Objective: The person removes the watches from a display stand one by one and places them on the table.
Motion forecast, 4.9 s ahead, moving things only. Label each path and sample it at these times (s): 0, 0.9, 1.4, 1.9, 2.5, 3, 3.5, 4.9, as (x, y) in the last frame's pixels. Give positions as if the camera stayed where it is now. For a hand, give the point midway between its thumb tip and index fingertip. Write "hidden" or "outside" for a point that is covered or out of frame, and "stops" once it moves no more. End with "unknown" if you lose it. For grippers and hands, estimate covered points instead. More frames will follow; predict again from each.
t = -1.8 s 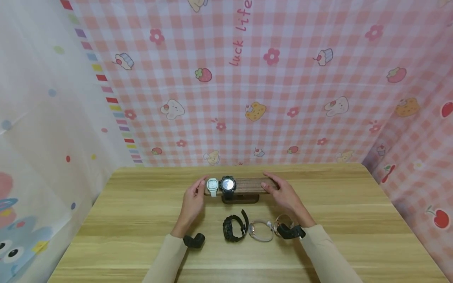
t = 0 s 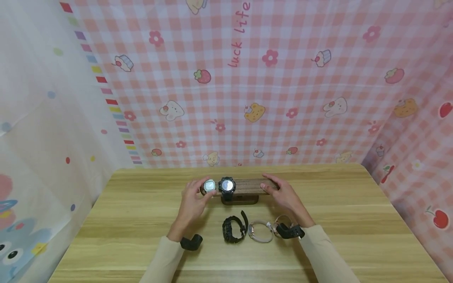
pale mint square-faced watch: (209, 186) (202, 187) (197, 191) (198, 201) (204, 217) (210, 224) (210, 227) (205, 230)
left hand: (213, 183) (207, 184) (203, 188) (202, 198) (209, 213) (214, 220) (216, 223) (216, 202)

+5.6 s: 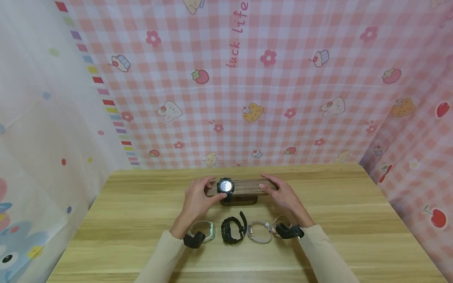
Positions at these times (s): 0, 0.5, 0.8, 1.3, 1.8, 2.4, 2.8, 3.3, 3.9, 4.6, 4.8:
black round-faced watch: (225, 187) (225, 187) (225, 187) (224, 187) (219, 187) (211, 188) (205, 188) (198, 190) (190, 200) (180, 214) (177, 218)
left hand: (221, 184) (226, 183) (228, 184) (227, 184) (223, 185) (215, 185) (210, 185) (202, 187) (195, 197) (187, 209) (185, 212)

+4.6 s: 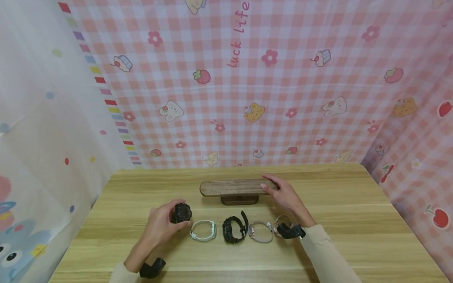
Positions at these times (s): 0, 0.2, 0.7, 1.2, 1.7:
black round-faced watch: (181, 213) (179, 217) (179, 225) stops
left hand: (188, 208) (186, 211) (186, 219) (187, 222) (188, 222)

